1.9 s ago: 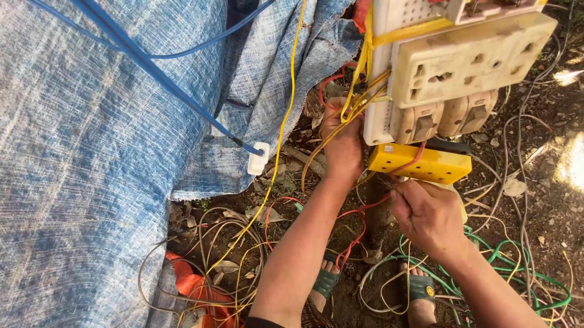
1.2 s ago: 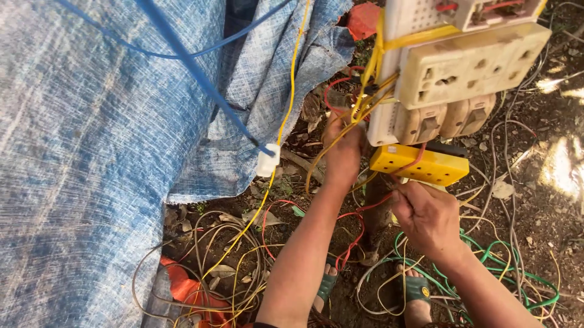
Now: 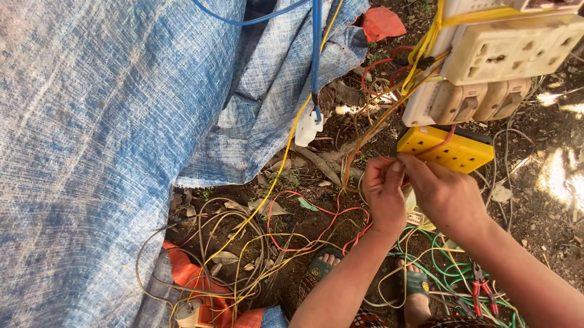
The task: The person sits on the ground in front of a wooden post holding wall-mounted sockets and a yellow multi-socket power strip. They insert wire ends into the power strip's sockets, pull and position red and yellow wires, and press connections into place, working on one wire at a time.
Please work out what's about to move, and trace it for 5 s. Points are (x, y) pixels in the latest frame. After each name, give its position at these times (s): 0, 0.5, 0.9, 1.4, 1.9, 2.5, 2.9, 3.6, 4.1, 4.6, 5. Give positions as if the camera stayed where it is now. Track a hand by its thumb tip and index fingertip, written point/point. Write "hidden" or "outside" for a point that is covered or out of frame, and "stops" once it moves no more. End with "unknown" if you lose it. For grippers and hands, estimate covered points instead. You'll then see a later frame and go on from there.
red wire: (411, 159) (413, 159) (411, 160) (412, 159) (414, 159) (420, 154) (445, 145) (409, 164) (423, 159) (413, 160) (412, 161)
left hand: (397, 165)/(397, 165) (383, 153)/(388, 143) (382, 163)/(376, 156) (397, 152)/(400, 149) (400, 153)/(406, 154) (399, 160)/(404, 159) (401, 162)/(403, 155) (399, 171)/(389, 153) (419, 157)/(415, 151) (399, 153)/(395, 157) (393, 149)/(390, 154)
right hand: (418, 176)/(406, 153) (411, 171)/(412, 164) (408, 173)/(409, 165) (415, 173)/(418, 175) (417, 178)/(412, 168) (405, 167)/(415, 162) (405, 154)/(420, 168) (459, 176)/(466, 176) (410, 180)/(412, 175) (419, 179)/(424, 180) (424, 179)/(432, 181)

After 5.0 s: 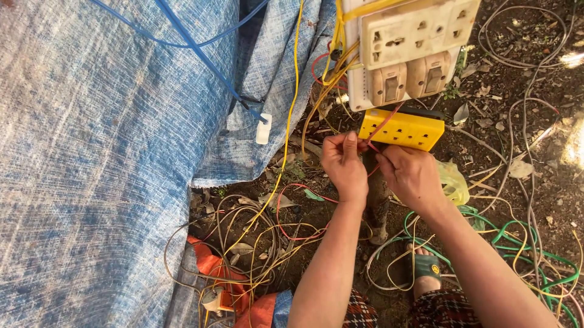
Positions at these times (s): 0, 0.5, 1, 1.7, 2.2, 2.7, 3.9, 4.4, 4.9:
yellow power strip: (401, 129) (401, 129) (400, 135) (394, 130) (386, 127) stops
left hand: (351, 134)/(351, 138) (376, 145)/(377, 141) (369, 143)/(371, 142) (368, 141)/(355, 131) (378, 146)/(368, 138) (367, 131)/(348, 108) (378, 154)/(373, 150) (378, 143)/(385, 145) (376, 143)/(382, 145)
right hand: (379, 158)/(386, 159) (379, 160)/(388, 161) (409, 163)/(431, 134) (405, 148)/(430, 121) (400, 142)/(422, 113) (404, 136)/(417, 102) (404, 134)/(427, 102) (398, 136)/(424, 128) (396, 145)/(406, 147)

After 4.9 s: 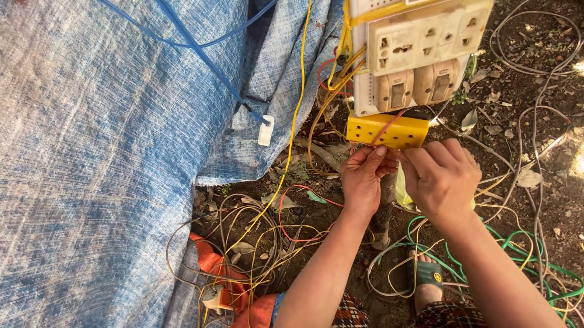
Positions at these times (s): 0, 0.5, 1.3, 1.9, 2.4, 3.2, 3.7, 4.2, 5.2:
red wire: (374, 144) (373, 144) (375, 143) (372, 143) (379, 144) (382, 136) (377, 142) (381, 133) (384, 137)
left hand: (380, 149)/(386, 150) (378, 150)/(384, 148) (375, 147)/(381, 144) (374, 146)/(354, 127) (376, 137)/(356, 116) (385, 139)/(359, 109) (373, 135)/(361, 113) (387, 136)/(370, 112) (415, 135)/(346, 94)
right hand: (400, 151)/(410, 155) (397, 147)/(413, 168) (414, 150)/(409, 159) (397, 162)/(406, 131) (412, 137)/(418, 108) (417, 140)/(422, 113) (419, 136)/(423, 108) (419, 135)/(421, 108) (522, 220)/(525, 210)

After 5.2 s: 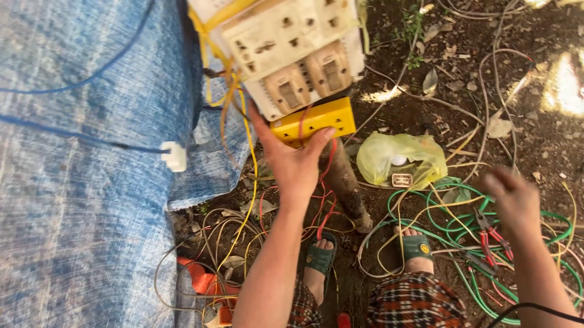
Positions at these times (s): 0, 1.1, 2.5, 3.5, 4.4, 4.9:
yellow power strip: (313, 121) (313, 120) (312, 127) (310, 127) (313, 129) (316, 135)
black electrical tape: hidden hidden hidden (466, 151) (461, 194) (459, 189)
yellow plastic bag: (401, 159) (401, 159) (401, 159) (409, 154) (423, 151) (424, 150)
left hand: (333, 128)/(249, 100) (334, 129)/(277, 97) (326, 138)/(272, 104) (326, 136)/(275, 109) (332, 138)/(241, 118) (333, 147)/(260, 124)
right hand: (484, 182)/(487, 169) (504, 287)/(504, 287) (385, 196)/(387, 185) (477, 153)/(475, 154) (456, 199)/(462, 185) (458, 192)/(458, 186)

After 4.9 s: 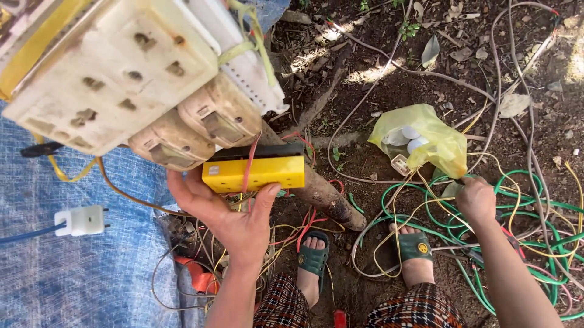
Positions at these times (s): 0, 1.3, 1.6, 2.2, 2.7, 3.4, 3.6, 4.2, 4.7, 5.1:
yellow power strip: (254, 171) (253, 163) (247, 166) (231, 179) (222, 181) (218, 183) (217, 184) (222, 187) stops
red wire: (245, 185) (241, 173) (231, 180) (223, 180) (219, 176) (219, 178) (217, 178) (219, 176) stops
black electrical tape: (461, 181) hidden hidden (337, 225) (288, 180) (279, 181) (281, 181) (296, 186) (306, 186) (294, 188)
yellow plastic bag: (421, 138) (323, 277) stops
left hand: (277, 184)/(173, 173) (252, 173)/(217, 154) (250, 175)/(200, 152) (248, 183)/(211, 185) (242, 189)/(232, 185) (235, 195)/(228, 192) (231, 195)/(226, 192) (232, 192)/(227, 189) stops
right hand: (460, 184)/(460, 177) (270, 169)/(275, 136) (270, 165)/(271, 132) (317, 176)/(312, 162) (291, 185)/(275, 180) (287, 189)/(278, 181) (293, 186)/(280, 178) (303, 204)/(300, 186) (319, 192)/(316, 190) (305, 201)/(304, 180)

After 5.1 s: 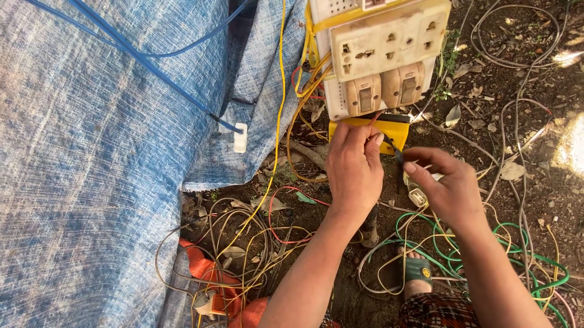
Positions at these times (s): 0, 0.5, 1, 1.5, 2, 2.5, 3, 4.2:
black electrical tape: (399, 157) (387, 146) (390, 141) (389, 143) (389, 146) (393, 148) (400, 145) (385, 154)
left hand: (378, 137)/(373, 136) (380, 138)/(375, 134) (388, 145)/(381, 142) (385, 144)/(380, 137) (386, 143)/(380, 138) (382, 146)/(374, 146) (383, 141)/(375, 139) (383, 151)/(383, 147)
right hand: (409, 166)/(407, 153) (395, 145)/(397, 136) (397, 141)/(397, 141) (393, 145)/(397, 143) (393, 147)/(396, 144) (404, 145)/(402, 144) (408, 145)/(404, 143) (399, 154)/(394, 141)

